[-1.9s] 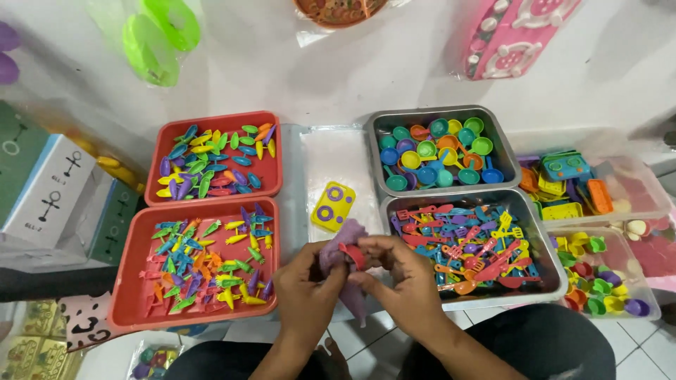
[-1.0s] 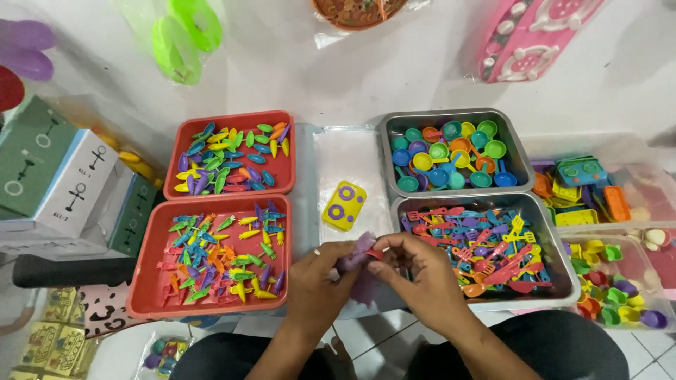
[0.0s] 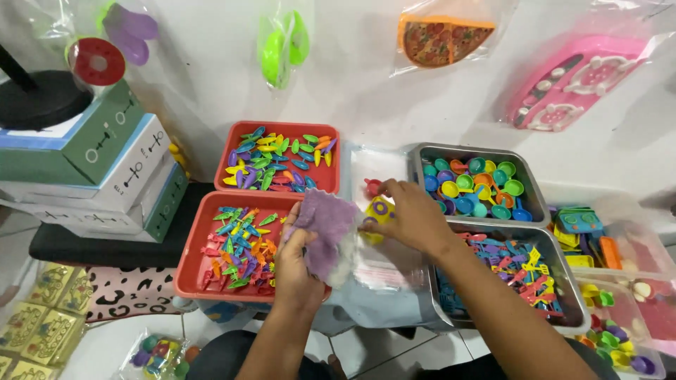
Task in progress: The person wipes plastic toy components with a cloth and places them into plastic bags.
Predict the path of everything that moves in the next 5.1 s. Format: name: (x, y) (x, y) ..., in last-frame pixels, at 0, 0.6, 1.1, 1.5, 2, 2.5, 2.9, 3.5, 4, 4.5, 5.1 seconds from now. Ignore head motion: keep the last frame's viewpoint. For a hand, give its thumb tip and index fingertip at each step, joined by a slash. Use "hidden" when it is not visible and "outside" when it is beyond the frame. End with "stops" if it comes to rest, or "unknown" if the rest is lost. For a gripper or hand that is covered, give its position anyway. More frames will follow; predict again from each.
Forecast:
purple and grey cloth: (327, 232) (336, 232) (372, 237) (363, 223) (369, 230) (369, 232) (417, 250) (400, 238) (419, 241) stops
yellow toy stove: (377, 216) (393, 194) (423, 187) stops
teal toy frying pan: (463, 206) (463, 206) (463, 206) (463, 206) (477, 202) (496, 197) (424, 252) (400, 245) (410, 228) (421, 229) (417, 254)
left hand: (315, 231)/(298, 199) (325, 236)/(319, 204) (344, 221)/(362, 211) (346, 223)/(355, 213) (349, 226)/(359, 216) (355, 249)/(357, 222) (386, 249)/(423, 239) (400, 249)/(400, 236) (403, 259)/(408, 220) (404, 259)/(423, 242) (412, 250)/(419, 246)
right hand: (364, 225)/(383, 192) (383, 212)/(392, 176) (509, 194)/(508, 185) (500, 188)/(497, 182) (475, 208)/(477, 196) (497, 209)/(494, 196) (444, 269)/(433, 260) (424, 271)/(421, 255) (431, 260)/(426, 251) (451, 255)/(448, 241) (435, 264)/(426, 256)

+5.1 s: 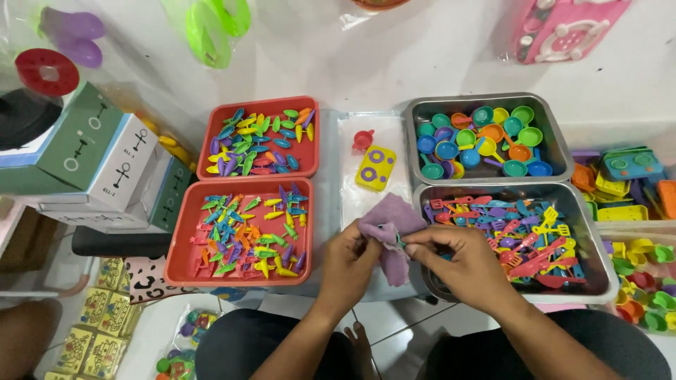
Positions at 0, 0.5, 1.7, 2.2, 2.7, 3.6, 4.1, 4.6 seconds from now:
purple and grey cloth: (392, 232) (415, 256) (376, 230) (389, 228) (395, 236) (387, 217) (408, 230) (407, 226)
teal toy frying pan: (398, 241) hidden (360, 217) (375, 213) (385, 220) (413, 209) (430, 202) (412, 208)
left hand: (383, 240)/(390, 235) (395, 267)/(401, 249) (348, 230)/(368, 227) (367, 228)/(381, 231) (377, 232)/(388, 225) (384, 212)/(383, 215) (404, 224)/(404, 228) (401, 231)/(405, 220)
right hand: (412, 253)/(403, 244) (424, 278)/(412, 267) (394, 296)/(402, 263) unknown

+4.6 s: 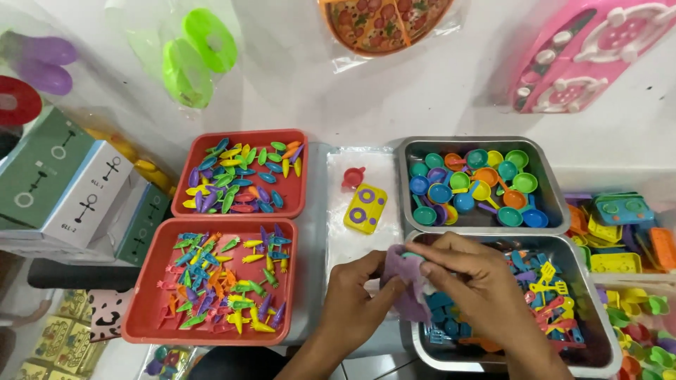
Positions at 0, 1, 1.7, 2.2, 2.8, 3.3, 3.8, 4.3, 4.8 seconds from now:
purple and grey cloth: (407, 281) (385, 274) (373, 249) (377, 259) (404, 298) (367, 267) (312, 235) (353, 241) (379, 267)
teal toy frying pan: (412, 258) hidden (368, 238) (378, 242) hidden hidden (401, 223) hidden hidden
left hand: (399, 286)/(404, 273) (381, 267)/(391, 259) (362, 256)/(375, 253) (371, 261)/(378, 249) (400, 301)/(394, 282) (361, 262)/(366, 254) (279, 237)/(308, 215) (325, 243)/(349, 229) (359, 283)/(374, 268)
right hand: (421, 271)/(404, 247) (402, 272)/(390, 245) (398, 270)/(398, 254) (401, 269)/(398, 254) (422, 310)/(410, 292) (394, 293)/(387, 277) (414, 251)/(411, 238) (405, 260)/(419, 224) (409, 279)/(404, 265)

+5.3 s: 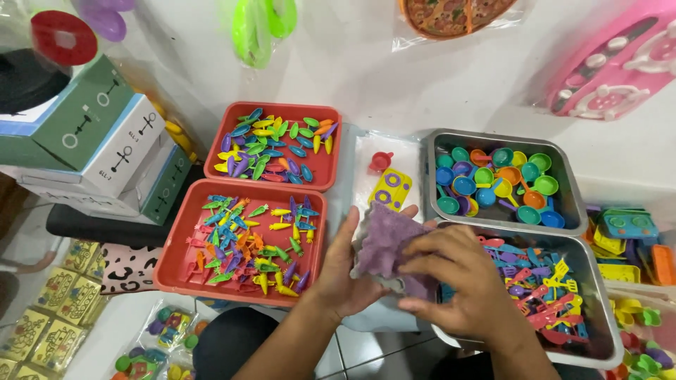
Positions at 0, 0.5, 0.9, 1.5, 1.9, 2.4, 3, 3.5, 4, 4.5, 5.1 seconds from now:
purple and grey cloth: (393, 249) (420, 256) (423, 277) (447, 244) (466, 233) (468, 217) (422, 234) (429, 242) stops
blue toy vegetable: (298, 152) (298, 152) (298, 152) (298, 152) (336, 172) (401, 207) hidden hidden hidden hidden hidden
left hand: (351, 211)/(416, 209) (407, 248)/(416, 238) (401, 262)/(415, 245) (318, 192)/(316, 180) (297, 152)/(297, 141) (390, 217)/(393, 209) (403, 242)/(407, 244) (403, 246)/(408, 248) (400, 243)/(402, 253) (392, 235)/(393, 258) (398, 235)/(395, 262)
right hand: (399, 301)/(408, 272) (436, 260)/(438, 250) (442, 283)/(437, 260) (450, 251)/(448, 241) (466, 238)/(461, 230) (457, 233)/(470, 201) (440, 254)/(428, 227) (441, 259)/(437, 248) (437, 259)/(437, 247) (433, 260)/(436, 247) (433, 244)/(430, 229)

